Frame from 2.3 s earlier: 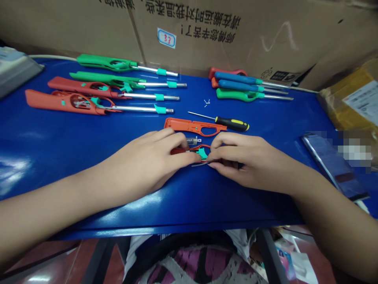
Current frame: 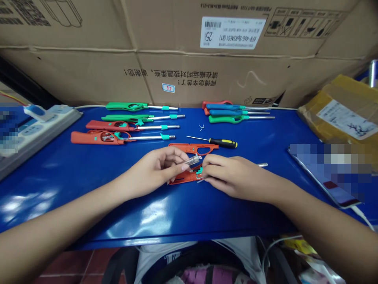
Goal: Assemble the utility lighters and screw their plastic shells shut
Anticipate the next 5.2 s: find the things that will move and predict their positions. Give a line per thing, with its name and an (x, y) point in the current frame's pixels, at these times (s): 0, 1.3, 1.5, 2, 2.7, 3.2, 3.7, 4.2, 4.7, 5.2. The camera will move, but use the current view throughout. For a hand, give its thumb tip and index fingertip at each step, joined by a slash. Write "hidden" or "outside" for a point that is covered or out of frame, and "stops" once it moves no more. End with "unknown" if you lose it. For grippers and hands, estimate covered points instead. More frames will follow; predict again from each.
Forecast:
right hand: (209, 179)/(207, 181) (205, 174)/(205, 173) (209, 168)/(208, 170) (203, 170)/(202, 174) (205, 167)/(205, 173) (205, 168)/(204, 174) (206, 169)/(205, 175) (206, 171)/(205, 176) (205, 172)/(204, 177) (208, 169)/(206, 173)

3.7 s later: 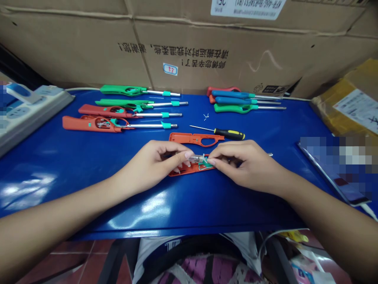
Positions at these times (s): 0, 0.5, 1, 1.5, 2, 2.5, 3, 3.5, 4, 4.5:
left hand: (194, 156)/(197, 159) (195, 157)/(198, 159) (195, 158)/(200, 159) (194, 156)/(198, 156) (194, 155)/(197, 158) (195, 156)/(199, 158) (196, 157)/(200, 159) (195, 160)/(197, 154) (190, 164)/(200, 156) (193, 167)/(202, 161)
right hand: (211, 161)/(209, 167) (211, 163)/(209, 169) (210, 164)/(209, 169) (213, 161)/(211, 165) (212, 159)/(208, 163) (211, 160)/(208, 164) (209, 159)/(207, 165) (210, 158)/(208, 159) (210, 158)/(208, 161) (210, 160)/(208, 163)

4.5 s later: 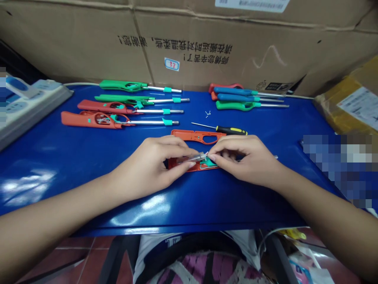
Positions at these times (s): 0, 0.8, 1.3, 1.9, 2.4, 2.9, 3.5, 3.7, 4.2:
red lighter body with metal nozzle: (202, 165) (200, 163) (200, 157) (202, 155) (203, 153) (203, 154) (206, 155) (206, 156) (207, 158)
clear gas tank: (190, 159) (182, 162) (181, 160) (180, 161) (189, 154) (190, 154) (190, 155) (189, 155) (186, 158)
left hand: (195, 164)/(205, 158) (189, 166)/(195, 165) (186, 162)/(192, 161) (188, 165)/(195, 158) (188, 164)/(200, 159) (185, 167)/(199, 163) (185, 165)/(204, 160) (186, 165)/(204, 160) (192, 160)/(202, 150)
right hand: (212, 157)/(210, 160) (211, 168)/(200, 164) (213, 177)/(195, 162) (225, 150)/(216, 145) (226, 152)/(223, 155) (227, 154)/(224, 157) (224, 160)/(214, 160) (223, 157)/(220, 157) (224, 145)/(213, 142)

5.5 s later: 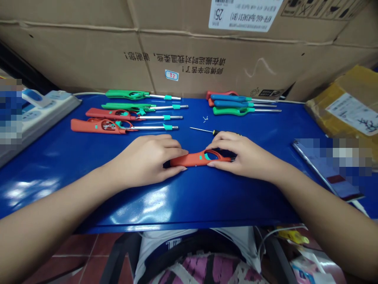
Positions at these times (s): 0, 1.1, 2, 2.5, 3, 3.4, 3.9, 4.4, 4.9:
red lighter body with metal nozzle: (201, 164) (200, 165) (201, 157) (203, 154) (206, 149) (207, 149) (206, 156) (206, 156) (203, 153)
red plastic shell half: (197, 159) (195, 160) (198, 153) (199, 150) (200, 143) (200, 144) (200, 152) (202, 151) (198, 150)
left hand: (182, 166)/(186, 157) (182, 170)/(186, 159) (189, 161)/(187, 158) (191, 160)/(190, 153) (191, 146)/(189, 152) (194, 150)/(194, 144) (195, 165)/(199, 152) (190, 151)/(194, 151) (190, 156)/(192, 153)
right hand: (211, 164)/(206, 153) (208, 163)/(204, 154) (212, 157)/(210, 156) (215, 154)/(214, 152) (219, 153)/(216, 144) (215, 156)/(204, 146) (213, 158)/(204, 156) (214, 154)/(210, 155) (212, 155)/(211, 155)

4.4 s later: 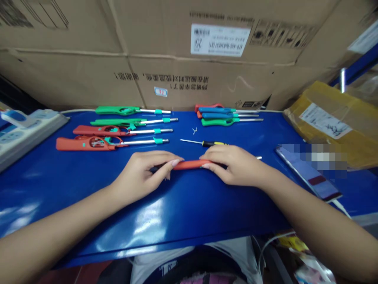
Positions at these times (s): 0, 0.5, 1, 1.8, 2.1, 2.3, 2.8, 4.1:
red lighter body with metal nozzle: (196, 166) (192, 164) (195, 164) (191, 168) (193, 169) (190, 175) (193, 176) (193, 169)
red plastic shell half: (191, 163) (188, 161) (190, 160) (187, 165) (187, 166) (187, 172) (187, 171) (188, 165)
left hand: (179, 163)/(184, 162) (179, 168)/(182, 165) (175, 167)/(178, 164) (180, 174)/(179, 177) (181, 175)/(182, 175) (183, 180)/(187, 176) (182, 178)/(177, 178) (179, 175)/(179, 166)
right hand: (204, 165)/(200, 166) (201, 165)/(201, 165) (206, 164)/(207, 164) (200, 171)/(199, 169) (200, 169)/(200, 172) (195, 177)/(193, 176) (199, 179)/(202, 175) (202, 172)/(215, 168)

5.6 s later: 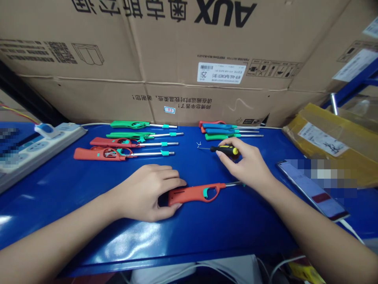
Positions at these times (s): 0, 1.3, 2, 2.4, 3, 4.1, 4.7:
red lighter body with metal nozzle: (202, 198) (217, 192) stops
red plastic shell half: (197, 193) (212, 188) stops
black and yellow screwdriver: (220, 149) (231, 147) (219, 155) (219, 156) (221, 148) (220, 148) (225, 152)
small silver screw: hidden (195, 175) (191, 185) (190, 185) (182, 166) (181, 165) (188, 173)
left hand: (179, 204)/(187, 189) (196, 195)/(196, 177) (190, 185)/(193, 188) (191, 193)/(198, 182) (184, 165)/(186, 170) (182, 164)/(184, 168) (189, 174)/(192, 170)
right hand: (220, 153)/(219, 148) (246, 122)/(236, 136) (227, 133)/(223, 144) (226, 134)/(222, 145) (234, 132)/(225, 140) (233, 134)/(226, 139) (238, 133)/(227, 144)

